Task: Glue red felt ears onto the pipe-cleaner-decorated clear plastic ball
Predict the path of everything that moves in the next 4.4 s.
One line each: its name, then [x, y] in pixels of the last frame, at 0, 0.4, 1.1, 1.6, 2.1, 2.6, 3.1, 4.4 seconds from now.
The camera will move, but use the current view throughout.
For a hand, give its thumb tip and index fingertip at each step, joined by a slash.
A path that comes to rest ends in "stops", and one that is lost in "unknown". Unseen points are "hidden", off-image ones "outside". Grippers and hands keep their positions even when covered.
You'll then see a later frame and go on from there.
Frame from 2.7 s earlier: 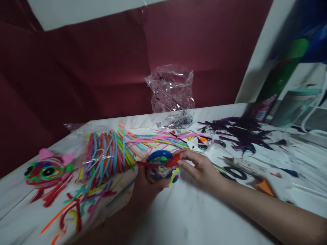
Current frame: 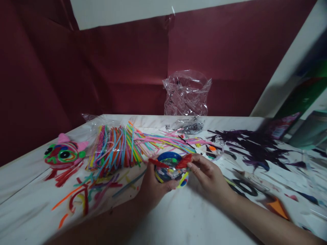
left hand: [177, 183]/[162, 157] [176, 183]/[162, 157] [177, 183]/[162, 157] [177, 183]/[161, 156] [175, 183]/[161, 157] [172, 178]/[161, 159] [171, 178]/[158, 159] [174, 181]/[164, 159]
right hand: [188, 163]/[186, 164] [188, 164]/[186, 166] [188, 165]/[186, 166] [188, 164]/[186, 166] [188, 167]/[184, 167] [187, 163]/[184, 160] [182, 170]/[178, 161] [185, 168]/[183, 168]

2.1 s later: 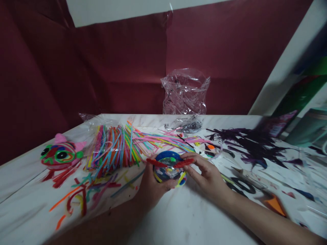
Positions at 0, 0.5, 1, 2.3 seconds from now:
left hand: [174, 182]/[160, 156] [171, 178]/[160, 159] [170, 177]/[157, 158] [173, 180]/[163, 158]
right hand: [186, 166]/[182, 166] [185, 162]/[183, 159] [180, 169]/[176, 160] [184, 167]/[182, 167]

